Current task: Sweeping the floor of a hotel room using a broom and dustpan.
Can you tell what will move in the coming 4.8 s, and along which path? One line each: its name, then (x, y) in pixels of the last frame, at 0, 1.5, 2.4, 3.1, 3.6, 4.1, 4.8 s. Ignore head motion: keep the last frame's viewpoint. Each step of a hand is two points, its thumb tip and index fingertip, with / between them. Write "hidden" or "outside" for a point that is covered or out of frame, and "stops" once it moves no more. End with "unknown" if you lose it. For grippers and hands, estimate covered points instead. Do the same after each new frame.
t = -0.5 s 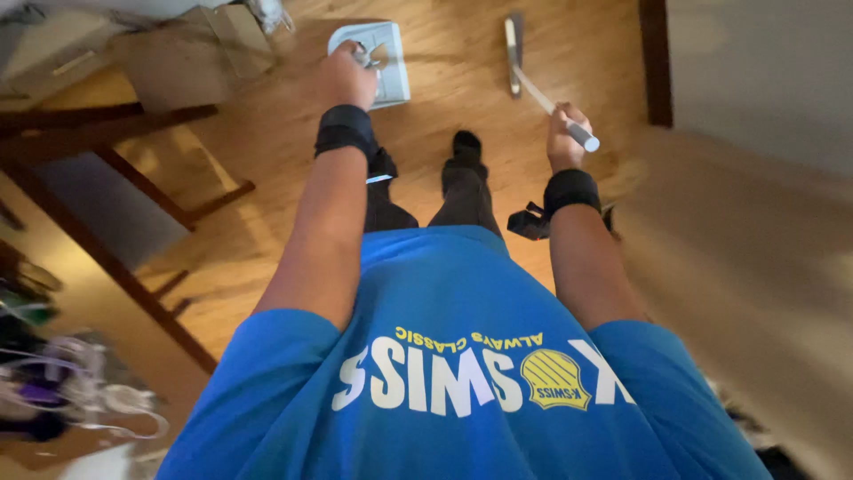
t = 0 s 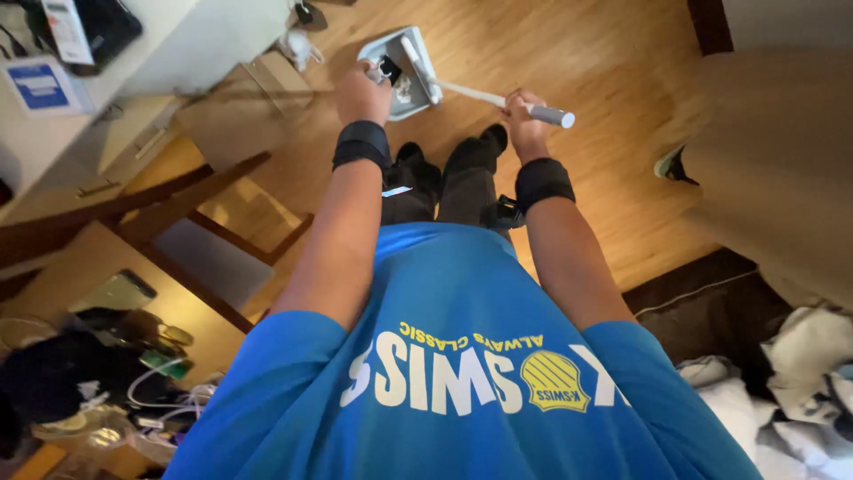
broom with white handle: (467, 92) (554, 9) outside (617, 10) outside (721, 55) outside
gray long-handled dustpan: (399, 75) outside outside outside outside outside outside
left hand: (385, 76)/(372, 62) outside outside outside outside outside outside
right hand: (518, 92)/(514, 105) (620, 25)/(606, 29) outside (635, 44)/(621, 48) (639, 3)/(624, 6) (706, 88)/(691, 91) (719, 18)/(703, 18)

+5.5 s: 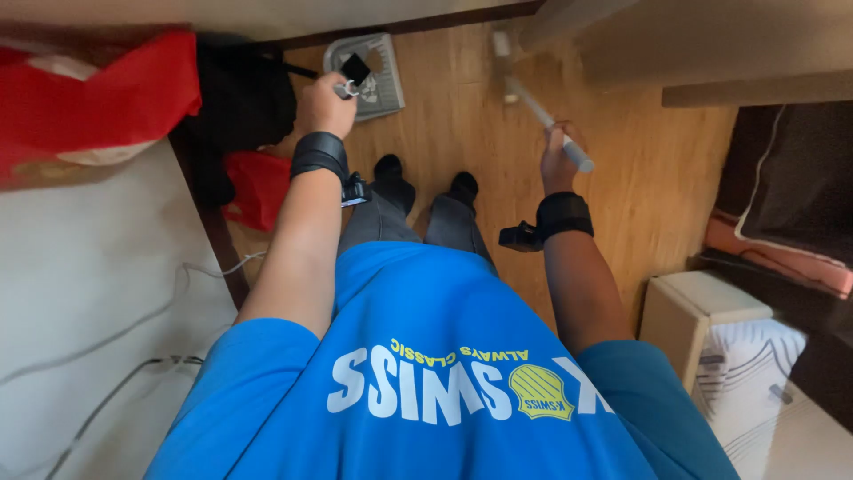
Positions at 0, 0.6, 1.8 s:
broom with white handle: (525, 99) (503, 129) (520, 208)
gray long-handled dustpan: (364, 77) (440, 110) (482, 157)
left hand: (352, 93)/(345, 84) (406, 112)/(404, 111) (447, 134)/(448, 133)
right hand: (559, 124)/(553, 129) (545, 141)/(541, 147) (548, 240)/(540, 243)

